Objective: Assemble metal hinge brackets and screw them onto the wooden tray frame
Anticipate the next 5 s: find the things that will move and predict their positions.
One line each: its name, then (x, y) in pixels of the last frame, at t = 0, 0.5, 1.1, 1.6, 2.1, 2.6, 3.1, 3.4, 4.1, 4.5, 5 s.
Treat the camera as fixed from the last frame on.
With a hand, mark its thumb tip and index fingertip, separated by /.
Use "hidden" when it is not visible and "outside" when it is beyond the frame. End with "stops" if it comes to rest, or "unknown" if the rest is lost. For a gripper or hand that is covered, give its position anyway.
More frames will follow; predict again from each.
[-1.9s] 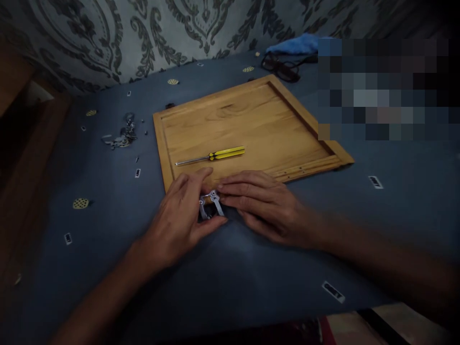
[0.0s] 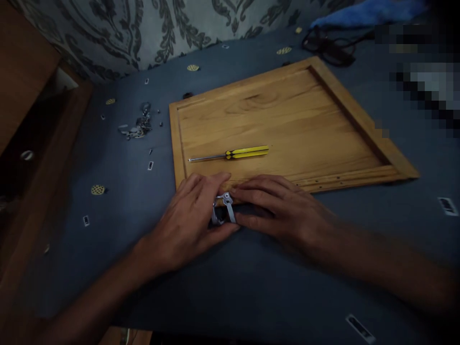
three-armed metal hinge bracket: (221, 207) (221, 208) (209, 207) (210, 206) (210, 206) (210, 206) (210, 207) (209, 208) (213, 212) stops
small metal screw: (151, 151) (151, 151) (151, 151) hidden hidden hidden hidden (150, 160) (238, 202) (232, 200) (233, 201)
left hand: (231, 218)/(235, 179) (231, 218)/(235, 179) (134, 145)/(144, 137) (149, 153)/(156, 152) (150, 156)/(155, 158) (147, 158)/(154, 158) (146, 161)/(152, 162) (147, 163)/(149, 162) (247, 202)/(235, 204) (233, 201)/(232, 202) (232, 200)/(234, 200)

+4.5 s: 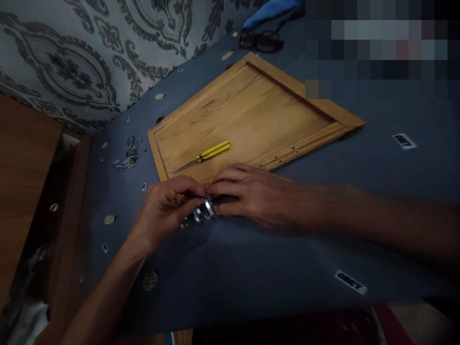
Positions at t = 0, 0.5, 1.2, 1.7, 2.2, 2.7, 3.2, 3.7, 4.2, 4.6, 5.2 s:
small metal screw: (204, 196) (206, 197) (206, 195) (207, 195) hidden hidden hidden hidden hidden (222, 234) (222, 234)
left hand: (205, 197)/(205, 198) (205, 197)/(207, 196) (206, 198)/(212, 192) (207, 197)/(212, 193) (206, 195)/(215, 194) (204, 192)/(208, 199) (195, 198)/(204, 205) (189, 197)/(200, 174) (219, 242)/(233, 234) (219, 216)/(203, 190) (218, 210)/(206, 199)
right hand: (225, 210)/(210, 216) (227, 211)/(211, 217) (227, 212)/(213, 214) (226, 214)/(213, 214) (226, 213)/(217, 215) (229, 215)/(216, 216) (229, 214)/(217, 217) (230, 211)/(210, 217) (232, 208)/(215, 216) (232, 205)/(215, 215) (221, 219)/(216, 218)

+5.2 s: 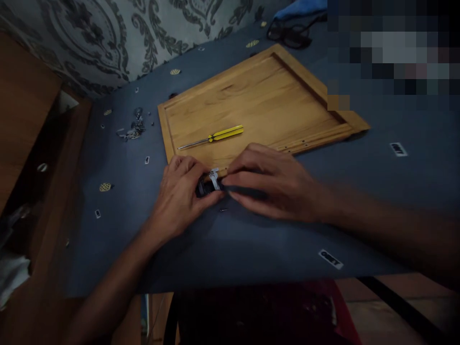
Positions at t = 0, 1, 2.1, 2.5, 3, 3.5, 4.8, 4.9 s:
small metal screw: (224, 211) hidden hidden hidden hidden (213, 172) stops

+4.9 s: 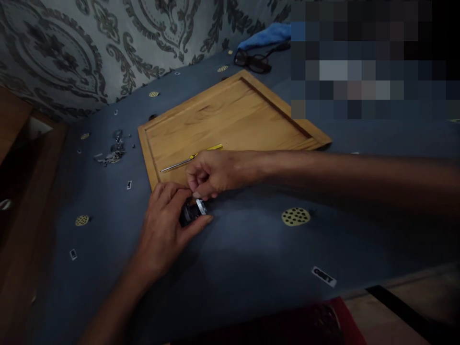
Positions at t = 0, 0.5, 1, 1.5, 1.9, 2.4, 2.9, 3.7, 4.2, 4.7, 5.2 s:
small metal screw: (195, 194) (206, 169) (198, 194) (198, 193) (199, 194) (198, 194) (196, 196) (202, 197) (197, 196) stops
right hand: (196, 194)/(197, 193) (210, 170)/(210, 175) (208, 196)/(199, 199) (207, 196)/(199, 199) (205, 195)/(198, 196) (203, 197)/(200, 202) (200, 197)/(199, 202) (203, 198)/(202, 201) (197, 199)/(195, 202) (197, 197)/(196, 202) (199, 202)/(192, 206)

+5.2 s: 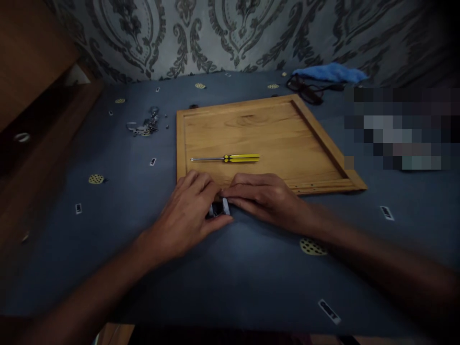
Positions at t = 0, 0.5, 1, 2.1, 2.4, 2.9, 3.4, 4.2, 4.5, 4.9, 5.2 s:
yellow and black screwdriver: (228, 159) (228, 159) (229, 162) (303, 159) (285, 165) (283, 166) (282, 168) (259, 165) (227, 158) (214, 158) (214, 160)
left hand: (230, 215)/(223, 199) (230, 212)/(225, 198) (236, 213)/(227, 195) (233, 213)/(225, 195) (233, 213)/(225, 194) (231, 214)/(225, 194) (233, 213)/(226, 194) (233, 211)/(228, 193) (231, 210)/(227, 191) (232, 211)/(224, 191) (229, 209)/(221, 193)
right hand: (228, 200)/(218, 201) (243, 186)/(230, 183) (250, 167)/(240, 164) (301, 150)/(299, 163) (282, 158)/(291, 170) (277, 162)/(289, 172) (278, 164)/(287, 175) (250, 165)/(281, 180) (213, 158)/(266, 168) (206, 161)/(248, 170) (206, 164)/(244, 169)

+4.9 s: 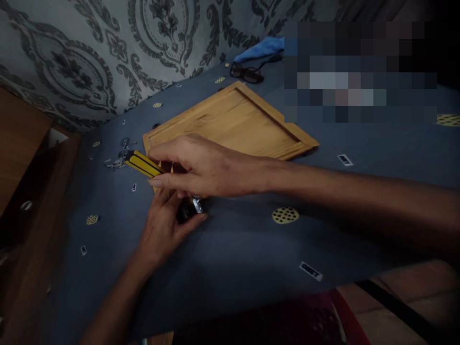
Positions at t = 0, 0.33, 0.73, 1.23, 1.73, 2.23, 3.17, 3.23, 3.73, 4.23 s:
yellow and black screwdriver: (158, 174) (159, 176) (159, 174) (163, 170) (164, 170) (164, 170) (165, 162) stops
right hand: (147, 181)/(176, 177) (147, 183)/(172, 178) (148, 184)/(169, 176) (151, 179)/(170, 169) (149, 176)/(169, 169) (147, 179)/(180, 165) (151, 171)/(177, 169) (151, 171)/(176, 169) (152, 173)/(179, 169) (150, 173)/(180, 165)

